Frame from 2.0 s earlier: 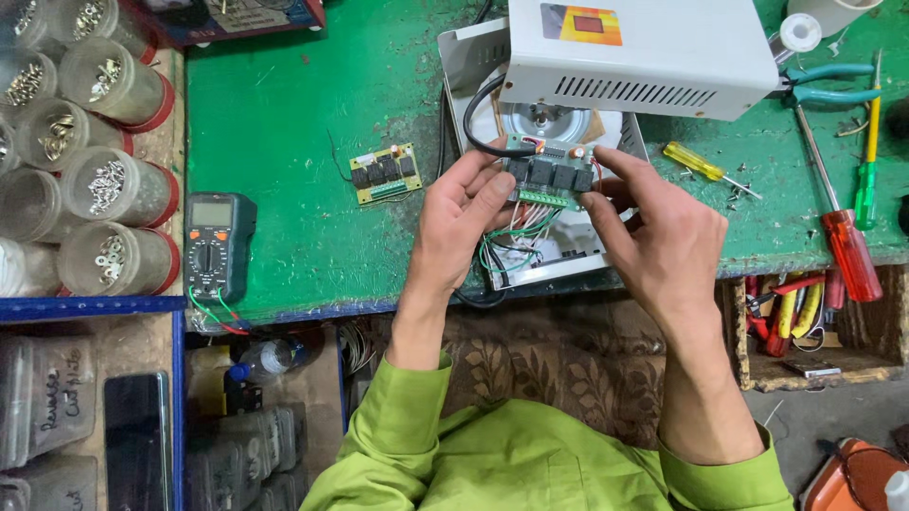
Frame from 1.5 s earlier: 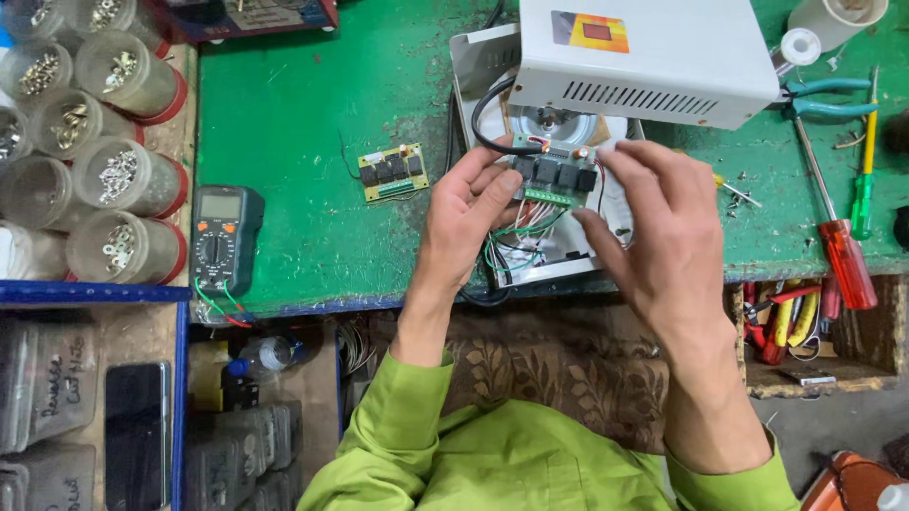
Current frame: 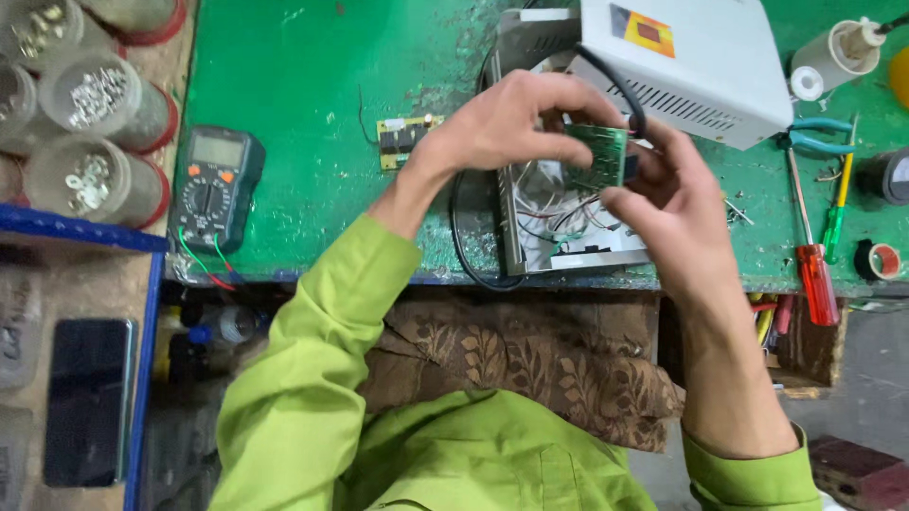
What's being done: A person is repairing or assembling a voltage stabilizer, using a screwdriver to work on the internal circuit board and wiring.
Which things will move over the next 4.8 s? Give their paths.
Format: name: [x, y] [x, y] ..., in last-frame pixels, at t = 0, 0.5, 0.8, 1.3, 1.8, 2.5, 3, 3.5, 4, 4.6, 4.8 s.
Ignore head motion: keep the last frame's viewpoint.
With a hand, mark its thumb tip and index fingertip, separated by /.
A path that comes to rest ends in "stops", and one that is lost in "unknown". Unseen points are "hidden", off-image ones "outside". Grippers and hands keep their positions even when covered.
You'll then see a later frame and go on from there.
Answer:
green relay circuit board with attached wires: [596, 156] [607, 157] stops
left hand: [594, 161]/[617, 126] [597, 139]/[614, 118] [591, 152]/[622, 117] [586, 186]/[630, 116] [589, 187]/[630, 117] [574, 174]/[631, 109] [573, 176]/[628, 112] [573, 177]/[628, 115] [569, 177]/[628, 118] [572, 177]/[630, 112] [577, 177]/[630, 111]
right hand: [603, 195]/[620, 120] [639, 198]/[637, 120] [640, 196]/[640, 128] [636, 194]/[629, 123] stops

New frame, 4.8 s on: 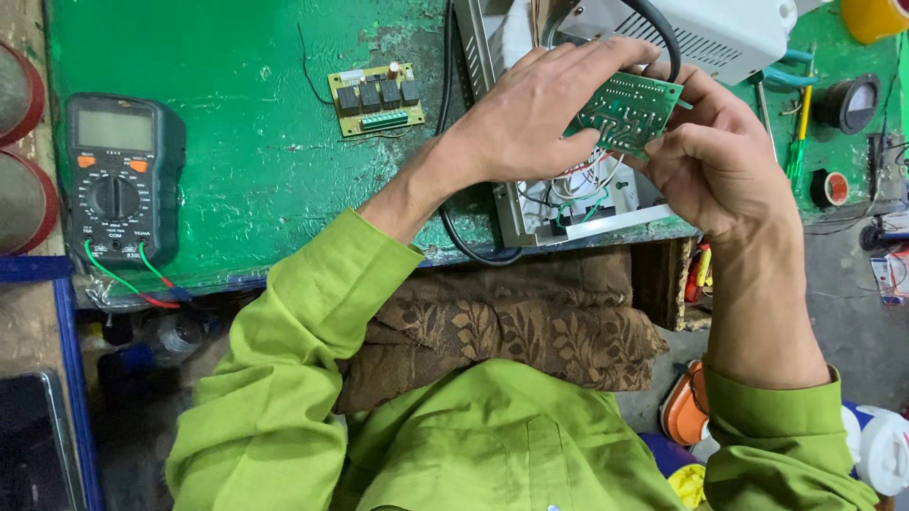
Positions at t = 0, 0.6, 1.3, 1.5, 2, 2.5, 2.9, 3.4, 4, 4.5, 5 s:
left hand: [584, 136]/[649, 56] [572, 134]/[648, 52] [574, 134]/[647, 52] [575, 133]/[648, 55] [595, 151]/[658, 56] [590, 147]/[650, 77] [594, 147]/[652, 77] [594, 140]/[655, 70] stops
right hand: [653, 148]/[642, 72] [655, 151]/[646, 70] [656, 154]/[645, 70] [655, 152]/[643, 69] [657, 147]/[642, 64] [655, 151]/[647, 74] [651, 146]/[640, 70] [657, 122]/[650, 72] stops

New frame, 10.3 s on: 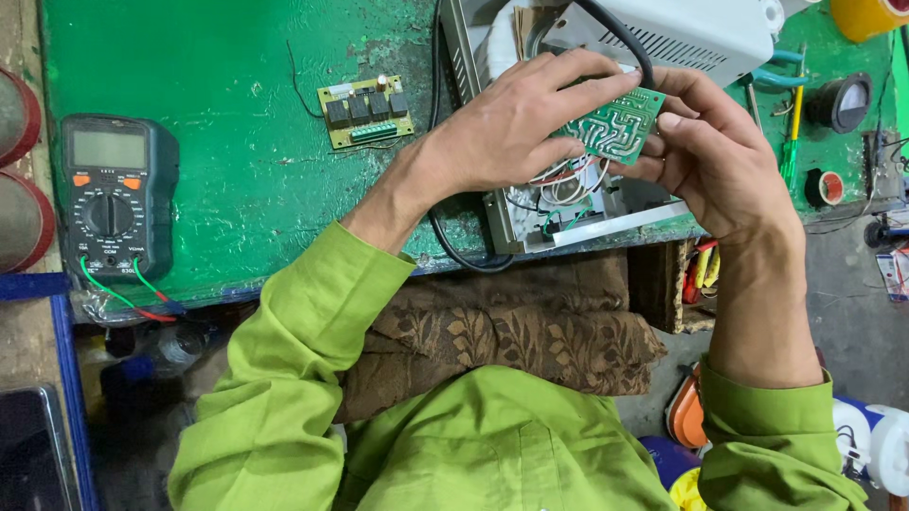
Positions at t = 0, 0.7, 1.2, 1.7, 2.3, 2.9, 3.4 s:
green relay circuit board with attached wires: [609, 124] [609, 124] [610, 124] [610, 126] [613, 121] [596, 124] [602, 144]
left hand: [582, 144]/[634, 78] [582, 143]/[633, 80] [581, 144]/[634, 79] [577, 150]/[638, 77] [592, 145]/[636, 77] [597, 149]/[614, 76] [580, 152]/[587, 91]
right hand: [661, 123]/[641, 82] [656, 127]/[644, 84] [655, 127]/[640, 84] [659, 128]/[647, 83] [664, 134]/[656, 87] [659, 140]/[644, 73] [640, 172]/[652, 85]

